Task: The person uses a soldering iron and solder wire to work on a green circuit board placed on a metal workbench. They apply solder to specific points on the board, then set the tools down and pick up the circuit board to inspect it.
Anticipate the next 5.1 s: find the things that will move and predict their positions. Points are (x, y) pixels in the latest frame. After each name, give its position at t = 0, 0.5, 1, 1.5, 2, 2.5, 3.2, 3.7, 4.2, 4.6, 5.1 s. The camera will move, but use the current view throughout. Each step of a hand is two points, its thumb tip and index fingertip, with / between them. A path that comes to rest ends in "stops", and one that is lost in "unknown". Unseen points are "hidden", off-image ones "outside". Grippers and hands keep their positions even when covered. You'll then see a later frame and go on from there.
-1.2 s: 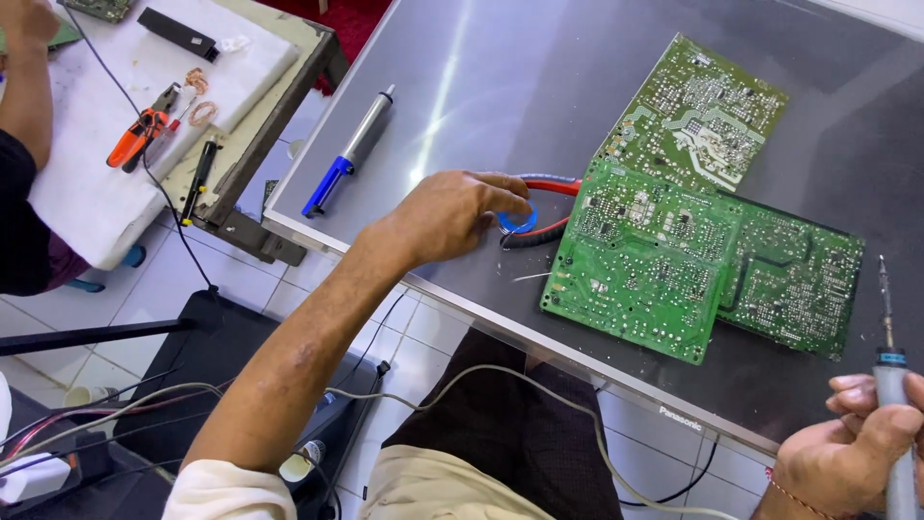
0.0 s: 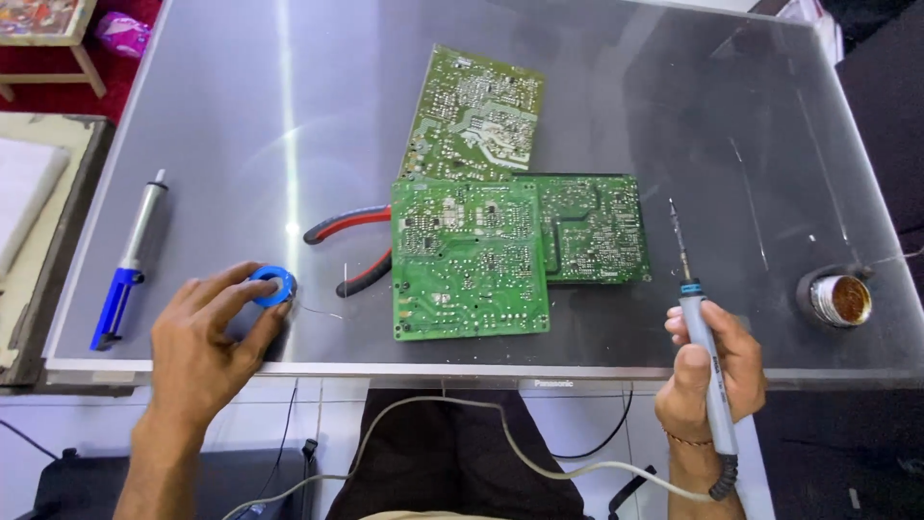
grey soldering iron: (694, 315) outside outside outside outside hidden hidden hidden hidden hidden hidden
bright green circuit board: (468, 257) (468, 257) (468, 257) (468, 257) (468, 257) (468, 257) (468, 257) (465, 255) (490, 252) (485, 145) (385, 92)
left hand: (286, 307)/(278, 288) (273, 304)/(262, 291) (270, 304)/(260, 291) (272, 304)/(260, 289) (278, 303)/(268, 287) (272, 317)/(268, 278) (384, 338)/(382, 324) (405, 331)/(391, 332) (398, 342)/(379, 343) (366, 261)/(363, 217) (303, 165)/(302, 139)
right hand: (696, 355)/(712, 311) outside outside outside (897, 334)/outside (800, 460)/(794, 405) (548, 316)/(551, 295) (537, 315)/(544, 292) (545, 331)/(567, 310) (563, 259)/(589, 235) (460, 170)/(472, 145)

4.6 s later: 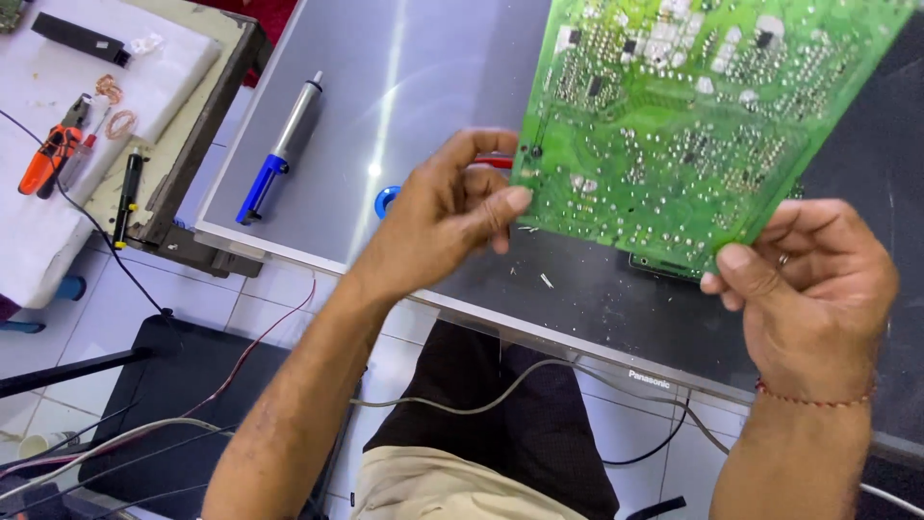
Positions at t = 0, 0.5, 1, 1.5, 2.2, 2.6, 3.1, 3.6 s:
bright green circuit board: (686, 101) (571, 26) (459, 28) (472, 61) (478, 64) stops
dark green circuit board: (676, 266) (676, 266) (676, 266) (738, 213) (741, 242) (752, 249) (807, 259) (787, 266)
red and black cutting pliers: (494, 163) (494, 163) (494, 163) (494, 163) (494, 163) (494, 163) (528, 175) (541, 186)
left hand: (524, 198)/(522, 154) (466, 88)/(466, 62) (394, 67)/(383, 54) (403, 81)/(399, 70) (407, 66)/(404, 89) (474, 112)/(452, 102) (514, 228)/(474, 171) (503, 231)/(510, 181)
right hand: (725, 250)/(766, 231) (626, 129)/(650, 104) (732, 129)/(740, 112) (755, 167)/(750, 159) (775, 189)/(761, 176) (775, 194)/(771, 181) (801, 193)/(800, 179) (779, 190)/(778, 184)

